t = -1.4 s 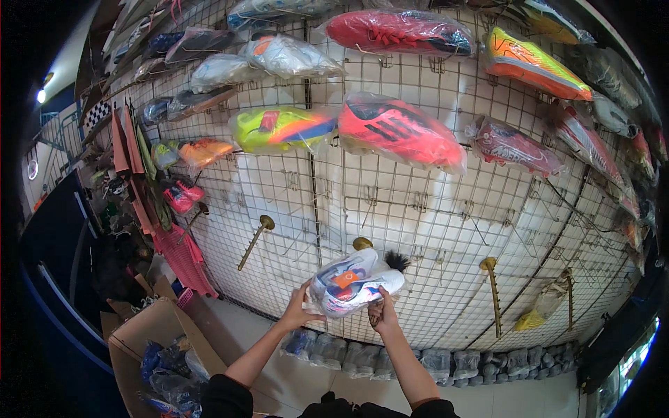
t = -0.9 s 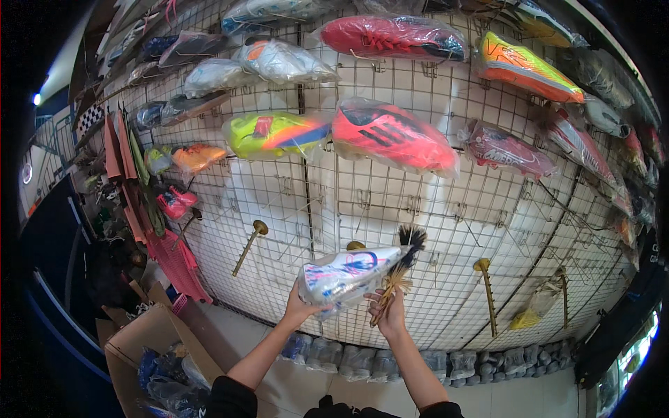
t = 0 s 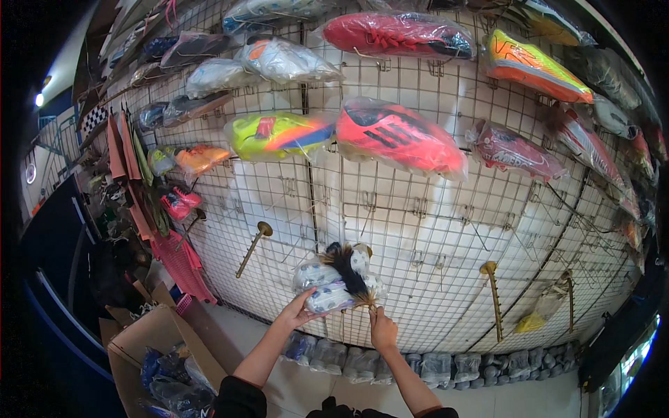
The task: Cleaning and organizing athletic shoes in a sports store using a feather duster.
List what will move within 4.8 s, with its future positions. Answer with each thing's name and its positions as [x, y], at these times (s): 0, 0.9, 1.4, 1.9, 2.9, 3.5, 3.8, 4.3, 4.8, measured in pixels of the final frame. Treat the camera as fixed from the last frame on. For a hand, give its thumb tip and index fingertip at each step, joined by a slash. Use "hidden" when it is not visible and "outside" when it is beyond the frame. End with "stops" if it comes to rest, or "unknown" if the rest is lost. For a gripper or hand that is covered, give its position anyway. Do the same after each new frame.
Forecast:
bagged pair of white and blue soccer shoes: [332, 282] [334, 283] [336, 282] [342, 280] [333, 287] [343, 284] [343, 285] [352, 294] [374, 304]
black feather duster: [356, 284] [377, 275] [383, 291] [324, 296] [373, 286] [442, 211] [440, 221] stops
left hand: [313, 289]/[317, 292] [318, 291]/[317, 292] [310, 283]/[317, 288] [309, 284]/[325, 290] [296, 281]/[318, 291] [302, 281]/[317, 289] [306, 284]/[318, 290] [326, 304]/[320, 292] [325, 318]/[314, 289]
right hand: [371, 313]/[378, 315] [386, 298]/[391, 304] [387, 319]/[388, 324] [350, 326]/[357, 326] [393, 320]/[397, 320] [468, 226]/[469, 218] [471, 228]/[473, 220] [402, 296]/[399, 298] [436, 302]/[413, 287]

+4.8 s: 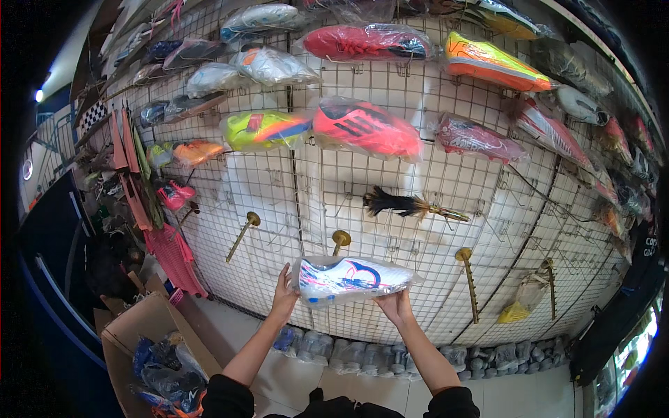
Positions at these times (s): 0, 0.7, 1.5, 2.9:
bagged pair of white and blue soccer shoes: [350, 281] [322, 262] [224, 221] [216, 208]
left hand: [304, 291]/[295, 267] [261, 268]/[271, 262] [180, 230]/[194, 224] [187, 211]/[199, 210]
right hand: [408, 279]/[388, 268] [377, 278]/[373, 259] [258, 239]/[268, 218] [233, 225]/[243, 203]

